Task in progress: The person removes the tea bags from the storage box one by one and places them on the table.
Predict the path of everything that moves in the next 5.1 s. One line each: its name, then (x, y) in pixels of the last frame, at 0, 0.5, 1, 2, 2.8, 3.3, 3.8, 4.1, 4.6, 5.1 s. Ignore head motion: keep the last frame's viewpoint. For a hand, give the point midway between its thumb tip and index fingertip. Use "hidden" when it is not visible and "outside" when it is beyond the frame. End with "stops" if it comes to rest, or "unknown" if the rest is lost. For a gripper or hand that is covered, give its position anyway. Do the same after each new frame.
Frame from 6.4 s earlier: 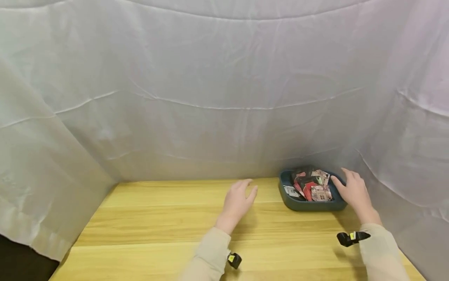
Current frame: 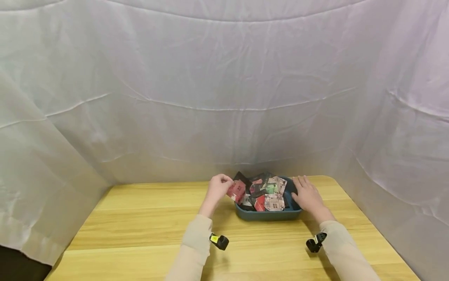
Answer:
dark red and black tea bag: (238, 188) (216, 186) (188, 192) (133, 204) (114, 212) stops
left hand: (233, 182) (210, 183) (182, 189) (126, 201) (102, 211) (101, 209) (116, 198) (135, 193) (172, 183) (213, 182)

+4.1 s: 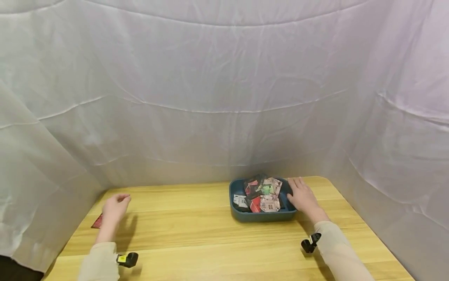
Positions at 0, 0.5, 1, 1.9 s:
left hand: (130, 196) (167, 185) (209, 183) (243, 187)

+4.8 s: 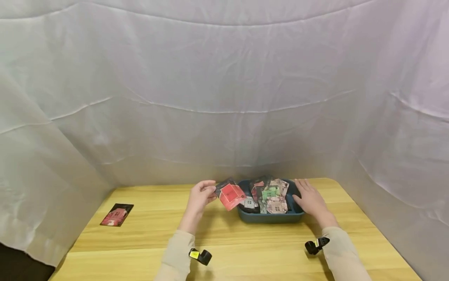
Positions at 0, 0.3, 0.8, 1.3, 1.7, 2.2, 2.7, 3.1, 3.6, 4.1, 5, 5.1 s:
bright red and black tea bag: hidden (216, 193) (183, 186) (154, 198) (147, 211) (146, 214) stops

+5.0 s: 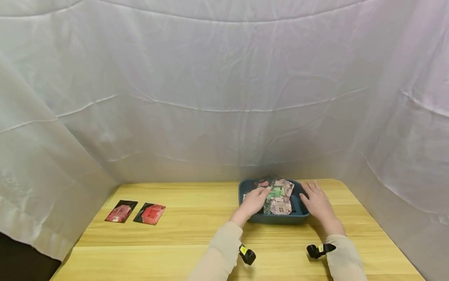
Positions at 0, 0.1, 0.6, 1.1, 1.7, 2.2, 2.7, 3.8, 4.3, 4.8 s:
pale pink floral tea bag: (281, 206) (281, 206) (281, 206) (281, 206) (279, 201) (270, 194) (250, 193) (208, 199) (192, 207) (182, 212)
left hand: (271, 188) (273, 189) (273, 199) (272, 198) (271, 188) (259, 182) (237, 182) (195, 187) (181, 193) (171, 198)

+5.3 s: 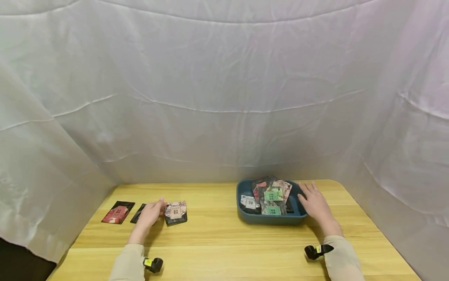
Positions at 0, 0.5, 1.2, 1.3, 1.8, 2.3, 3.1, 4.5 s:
left hand: (166, 201) (165, 200) (176, 191) (179, 190) (199, 184) (230, 181) (262, 193) (268, 196)

